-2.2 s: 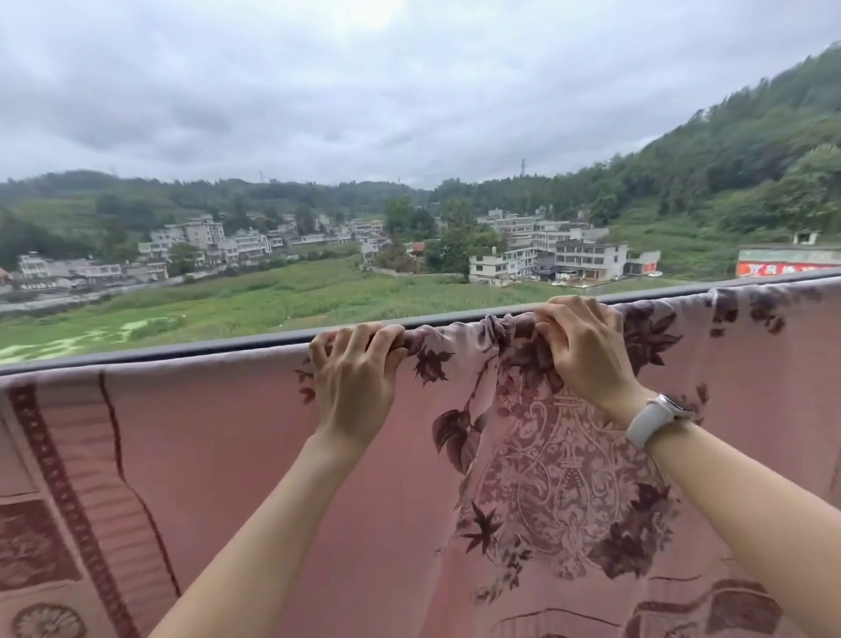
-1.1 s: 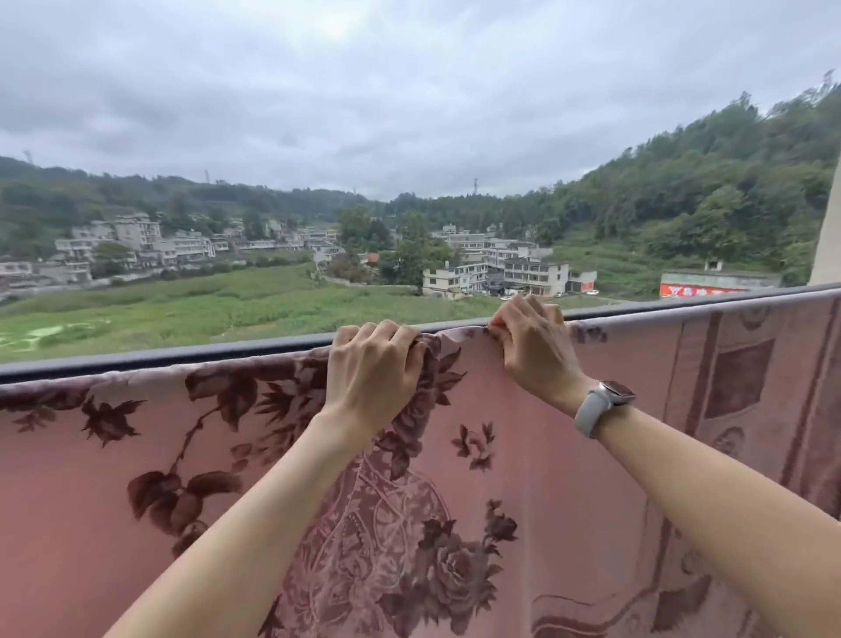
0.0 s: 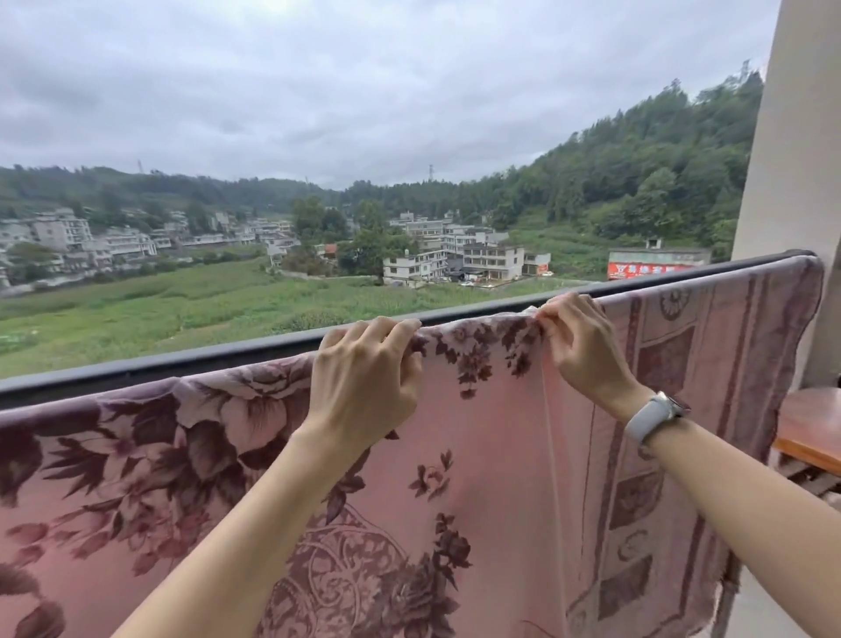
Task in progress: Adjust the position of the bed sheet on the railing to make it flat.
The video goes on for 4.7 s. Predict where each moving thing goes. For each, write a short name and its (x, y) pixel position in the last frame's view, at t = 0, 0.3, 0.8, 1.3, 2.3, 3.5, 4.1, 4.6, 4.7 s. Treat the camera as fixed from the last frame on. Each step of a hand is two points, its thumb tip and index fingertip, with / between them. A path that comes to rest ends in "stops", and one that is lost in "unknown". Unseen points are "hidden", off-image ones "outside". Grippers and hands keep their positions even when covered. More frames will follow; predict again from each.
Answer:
pink floral bed sheet: (434, 480) (469, 471) (603, 427) (627, 393) (707, 352) (763, 388) (715, 375) (702, 364) (704, 371)
left hand: (416, 355)/(413, 329) (511, 329)/(498, 319) (619, 311)/(598, 293) (689, 280)/(666, 273) (792, 270)/(769, 262) (832, 386)/(818, 365) (823, 404)/(790, 391) (826, 398)/(796, 381) (822, 396)/(788, 380)
right hand: (546, 313)/(538, 314) (580, 302)/(572, 298) (654, 287)/(644, 283) (731, 274)/(729, 274) (809, 279)/(802, 281) outside (813, 427)/(805, 430) (808, 431)/(813, 442) (803, 441)/(810, 451)

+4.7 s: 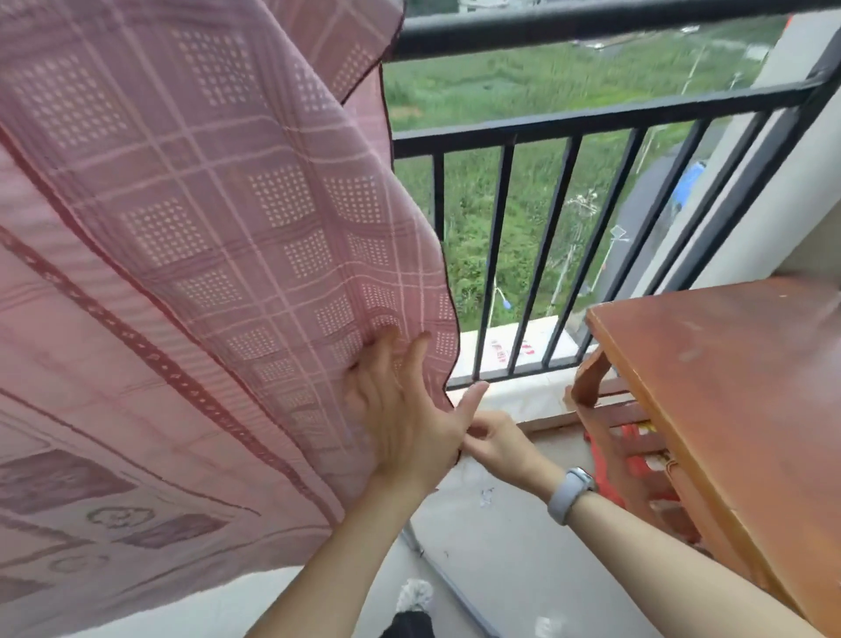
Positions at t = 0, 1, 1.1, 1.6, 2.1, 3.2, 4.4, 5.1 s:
pink floral bed sheet: (197, 289) (82, 371) (86, 380) (88, 395) (92, 409) (47, 466) outside outside
left hand: (482, 378)/(420, 332) (274, 539)/(249, 539) (332, 506)/(285, 531) (408, 476)/(386, 506) (352, 352)/(302, 328) (415, 257)/(332, 249) (460, 155)/(341, 132) outside
right hand: (450, 428)/(456, 445) (412, 324)/(418, 339) (418, 319)/(425, 334) (441, 347)/(448, 359) (396, 295)/(382, 273) (387, 254)/(355, 178) (429, 219)/(399, 214) outside

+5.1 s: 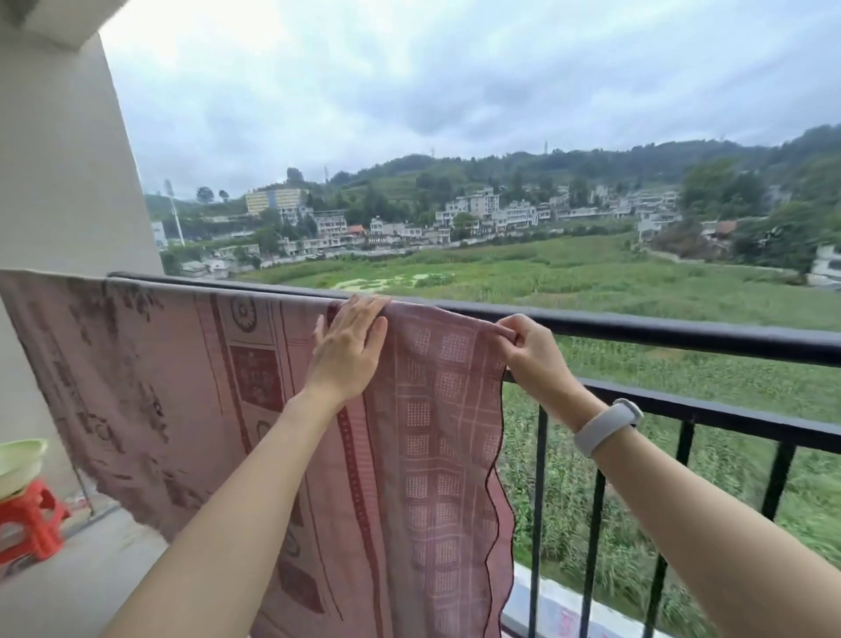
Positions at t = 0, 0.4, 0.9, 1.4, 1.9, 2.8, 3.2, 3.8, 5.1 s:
pink floral bed sheet: (263, 441) (268, 426) (277, 420) (322, 421) (300, 405) (187, 365) (186, 364) (181, 362) (92, 331)
left hand: (383, 316)/(389, 294) (361, 289)/(370, 304) (281, 299)/(293, 290) (251, 286)/(263, 305) (198, 287)/(220, 290) (128, 276)/(140, 290) (81, 277)/(106, 280) (69, 271)/(90, 275) outside/(13, 267)
right hand: (480, 337)/(482, 341) (472, 290)/(472, 289) (326, 328)/(338, 296) (301, 307)/(330, 315) (227, 318)/(240, 287) (115, 282)/(143, 283) (93, 282)/(112, 275) (74, 276)/(92, 277) outside/(18, 268)

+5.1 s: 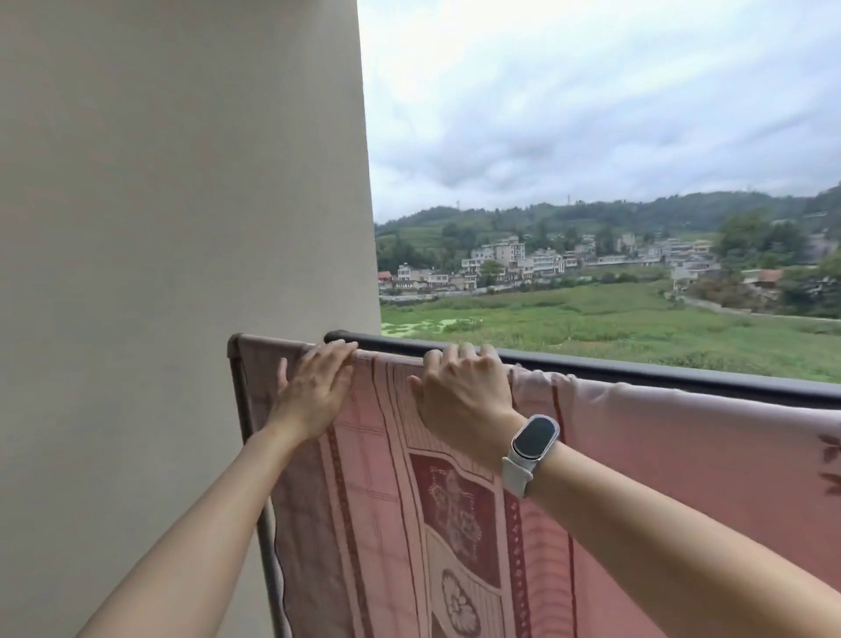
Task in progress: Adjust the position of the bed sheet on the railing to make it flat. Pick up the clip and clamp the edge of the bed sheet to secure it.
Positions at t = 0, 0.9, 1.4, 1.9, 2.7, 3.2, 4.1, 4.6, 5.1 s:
pink floral bed sheet: (499, 513) (430, 472) (416, 489) (435, 525) stops
left hand: (351, 364)/(356, 340) (250, 325)/(255, 327) (235, 342)/(253, 346) (225, 333)/(222, 313) (339, 385)/(347, 354) (707, 461)/(721, 391) unknown
right hand: (406, 365)/(431, 353) (280, 322)/(278, 327) (254, 337)/(262, 335) (256, 373)/(254, 348) (402, 409)/(389, 367) outside unknown

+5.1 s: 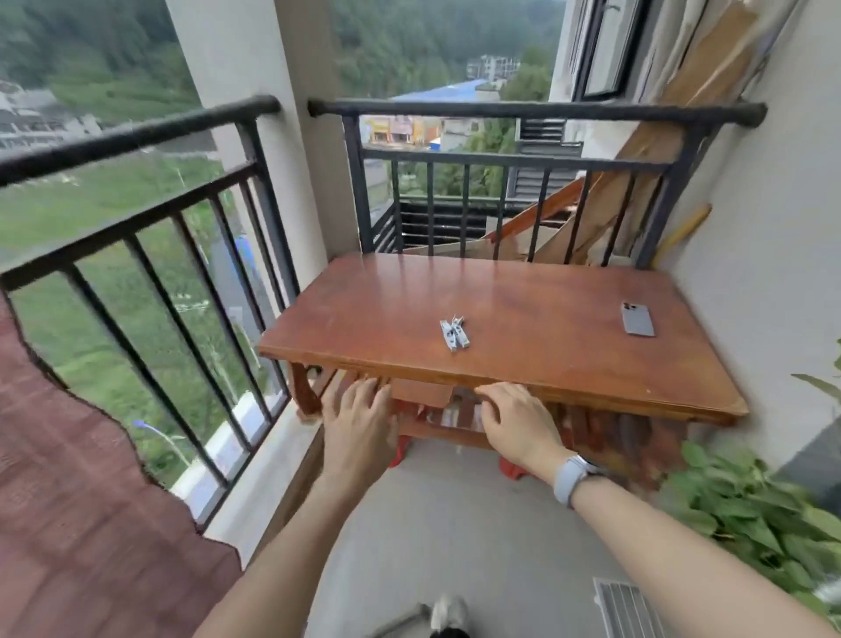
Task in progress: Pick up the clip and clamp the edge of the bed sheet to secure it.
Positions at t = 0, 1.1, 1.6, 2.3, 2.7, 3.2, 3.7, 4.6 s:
pink floral bed sheet: (85, 513) (85, 513) (85, 513) outside outside outside outside outside
pale plastic clip: (461, 337) (462, 335) (389, 299) (59, 365) (52, 388) (111, 417) (120, 384) (97, 392)
left hand: (392, 418)/(389, 394) (427, 364)/(416, 367) (356, 336)/(346, 329) (84, 389)/(68, 413) (35, 422)/(39, 425) (43, 386)/(35, 390) (21, 398)/(70, 439) (21, 382)/(89, 406)
right hand: (485, 400)/(476, 387) (458, 329)/(459, 333) (382, 300)/(380, 291) (44, 386)/(5, 386) (19, 409)/(50, 393) (88, 434)/(74, 446) (108, 395)/(85, 402) (110, 386)/(77, 394)

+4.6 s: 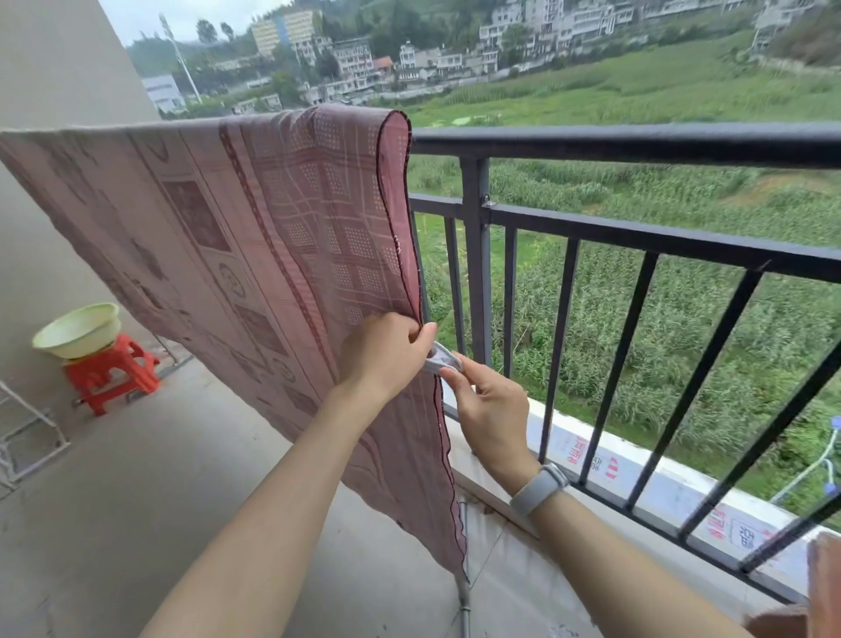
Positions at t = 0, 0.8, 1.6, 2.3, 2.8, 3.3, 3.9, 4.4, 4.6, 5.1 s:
pink floral bed sheet: (263, 270) (411, 451) (411, 451) (411, 451) (321, 328) (325, 325) (316, 306) (333, 318) stops
pale plastic clip: outside outside outside (496, 568) (504, 495) (519, 492) (448, 477) (457, 475) (457, 475) hidden
left hand: (429, 317)/(403, 358) outside outside (503, 578)/(497, 542) (468, 455)/(436, 466) (431, 444)/(434, 461) (448, 448)/(441, 461) (471, 532)/(462, 503) (568, 630)/(568, 583) outside
right hand: (444, 365)/(445, 348) outside outside (521, 570)/(503, 551) (510, 495)/(510, 489) (527, 491)/(528, 479) (468, 484)/(467, 476) (529, 545)/(532, 514) outside/(631, 628) outside

